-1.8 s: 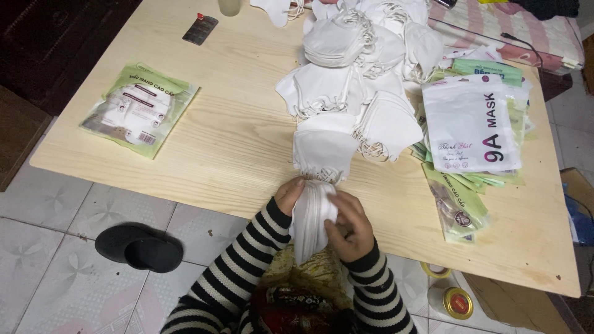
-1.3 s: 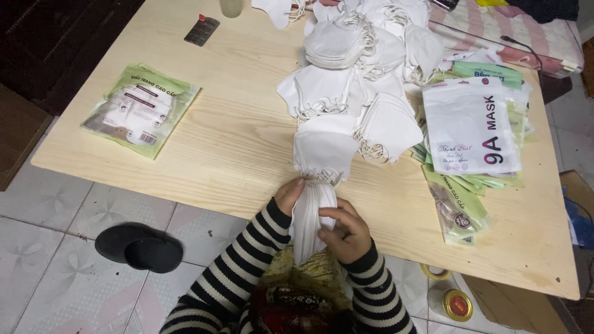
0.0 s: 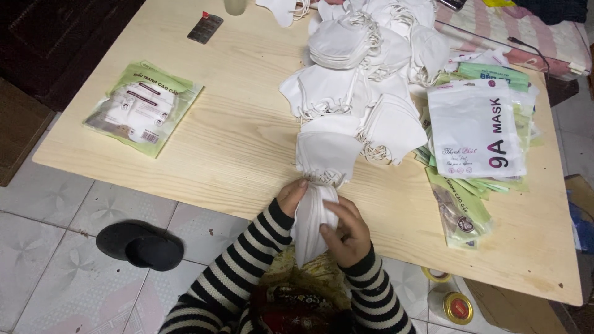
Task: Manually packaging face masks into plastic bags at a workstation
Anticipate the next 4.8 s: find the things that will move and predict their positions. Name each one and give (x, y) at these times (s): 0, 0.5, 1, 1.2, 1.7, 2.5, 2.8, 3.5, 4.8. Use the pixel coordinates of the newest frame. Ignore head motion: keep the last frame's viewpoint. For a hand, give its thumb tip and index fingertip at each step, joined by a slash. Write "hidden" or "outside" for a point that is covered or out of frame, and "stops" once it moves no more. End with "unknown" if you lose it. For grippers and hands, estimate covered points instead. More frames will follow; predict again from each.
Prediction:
stack of white face masks: (315, 219) (315, 220) (315, 219) (315, 219) (315, 220) (327, 222) (338, 216) (336, 207) (283, 162)
left hand: (303, 178)/(311, 190) (303, 178)/(307, 194) (307, 173)/(315, 188) (306, 174)/(314, 189) (306, 176)/(307, 194) (319, 185)/(323, 184) (316, 185)/(339, 178) (325, 210)/(325, 194) (296, 173)/(295, 173)
right hand: (322, 223)/(325, 204) (318, 229)/(324, 207) (317, 230)/(323, 205) (321, 227)/(325, 206) (320, 232)/(324, 201) (335, 243)/(360, 190) (355, 224)/(363, 199) (335, 218)/(356, 186) (454, 162)/(460, 149)

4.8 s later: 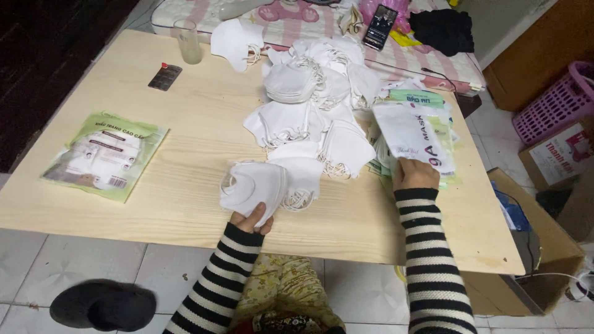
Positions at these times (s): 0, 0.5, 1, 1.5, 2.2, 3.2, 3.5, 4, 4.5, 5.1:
stack of white face masks: (253, 189) (192, 197) (242, 209) (353, 210) (364, 201) (363, 201) (362, 202) (320, 216) (288, 203) (286, 200)
white 9A MASK plastic bag: (413, 137) (306, 179) (276, 182) (276, 182) (278, 185) (256, 175) (244, 171) (240, 197) (232, 205) (218, 207)
left hand: (266, 197)/(266, 197) (214, 202)/(204, 197) (251, 230)/(250, 251) (304, 236)/(296, 203) (317, 191)/(296, 159) (296, 200)/(276, 170) (272, 204)/(264, 173) (267, 214)/(265, 206) (261, 209)/(261, 212) (271, 220)/(265, 209)
right hand: (398, 171)/(401, 159) (276, 164)/(270, 158) (277, 203)/(266, 178) (337, 221)/(340, 205) (362, 205)/(370, 196) (364, 207)/(371, 197) (362, 208)/(369, 198) (319, 224)/(329, 198) (291, 219)/(291, 206) (288, 215)/(290, 207)

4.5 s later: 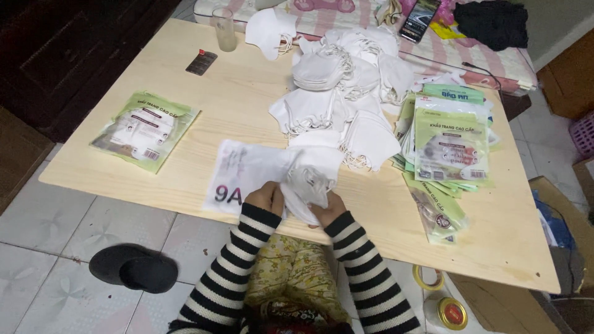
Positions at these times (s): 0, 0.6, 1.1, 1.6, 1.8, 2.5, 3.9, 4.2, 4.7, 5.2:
white 9A MASK plastic bag: (251, 177) (239, 179) (242, 179) (262, 198) (263, 203) (252, 225) (189, 116) stops
stack of white face masks: (317, 153) (317, 153) (317, 153) (317, 153) (317, 153) (317, 153) (317, 153) (313, 155) (311, 159) (287, 149)
left hand: (279, 188)/(280, 192) (288, 201)/(283, 190) (295, 212)/(294, 193) (312, 224)/(312, 214) (305, 238)/(315, 229) (228, 219)/(223, 213) (253, 141)/(245, 117) (282, 124)/(285, 124) (301, 146)/(303, 143) (264, 136)/(271, 133)
right hand: (308, 203)/(309, 191) (305, 199)/(309, 192) (292, 203)/(293, 200) (292, 202)/(293, 192) (298, 207)/(299, 194) (269, 198)/(266, 175) (312, 173)/(321, 142) (318, 164)/(323, 142) (319, 154)/(322, 149) (311, 167)/(318, 145)

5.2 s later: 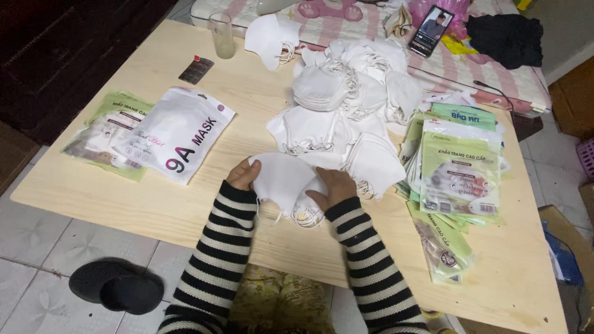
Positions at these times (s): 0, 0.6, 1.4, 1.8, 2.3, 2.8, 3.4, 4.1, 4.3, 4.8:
stack of white face masks: (281, 181) (270, 182) (291, 199) (259, 178) (278, 197) (280, 195) (287, 199) (274, 190) stops
left hand: (258, 160)/(265, 156) (245, 169)/(251, 161) (272, 181)/(283, 174) (236, 164)/(241, 158) (257, 174)/(265, 168) (261, 173)/(267, 169) (268, 171)/(275, 168) (252, 171)/(255, 164) stops
right hand: (308, 191)/(316, 168) (340, 167)/(342, 165) (307, 180)/(310, 178) (309, 182)/(318, 164) (317, 192)/(319, 163) (356, 162)/(360, 161) (310, 178)/(314, 175) (309, 191)/(321, 166) (308, 189)/(318, 167) (358, 164)/(358, 163)

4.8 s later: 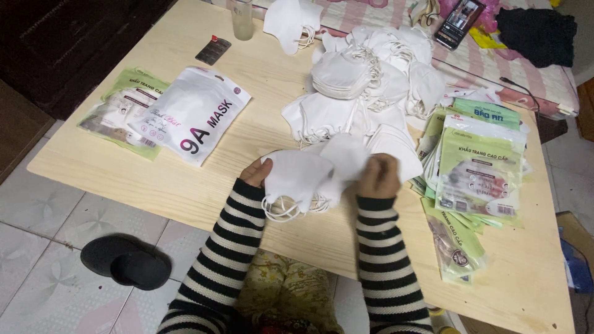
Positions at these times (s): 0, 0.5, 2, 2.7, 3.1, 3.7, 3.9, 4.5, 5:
stack of white face masks: (294, 179) (301, 189) (303, 194) (279, 174) (292, 185) (302, 192) (303, 194) (272, 171) (279, 176)
left hand: (271, 158)/(275, 152) (285, 164)/(293, 160) (293, 168)/(298, 164) (259, 152)/(268, 150) (268, 157)/(274, 151) (282, 164)/(288, 159) (284, 165)/(291, 161) (259, 151)/(265, 152) (262, 156)/(270, 151)
right hand: (376, 157)/(376, 156) (332, 174)/(333, 170) (325, 174)/(326, 171) (321, 181)/(336, 153) (332, 174)/(336, 167) (332, 175)/(337, 168) (318, 181)/(322, 174) (328, 170)/(337, 158) (321, 179)/(336, 153)

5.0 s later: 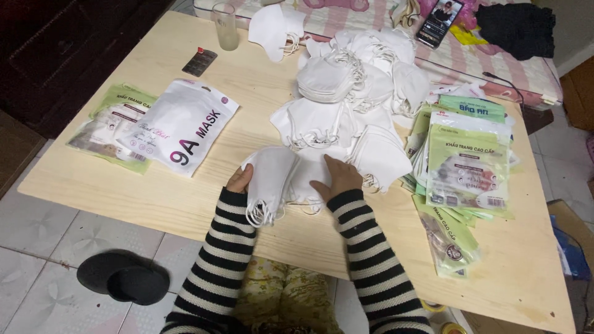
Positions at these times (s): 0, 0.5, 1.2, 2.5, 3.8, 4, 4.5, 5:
stack of white face masks: (269, 181) (272, 182) (285, 190) (269, 179) (265, 170) (269, 171) (282, 178) (292, 192)
single white face mask: hidden hidden hidden (312, 176) (312, 176) (312, 176) (335, 165) (308, 189)
left hand: (251, 162)/(259, 158) (253, 165)/(255, 161) (266, 171)/(270, 164) (253, 162)/(257, 160) (254, 163)/(256, 162) (253, 163)/(256, 160) (263, 171)/(237, 147) (270, 169)/(277, 169)
right hand: (313, 182)/(325, 155) (327, 170)/(328, 165) (341, 171)/(348, 163) (325, 175)/(331, 163) (328, 168)/(333, 163) (319, 180)/(331, 160) (361, 155)/(360, 155) (325, 170)/(328, 162)

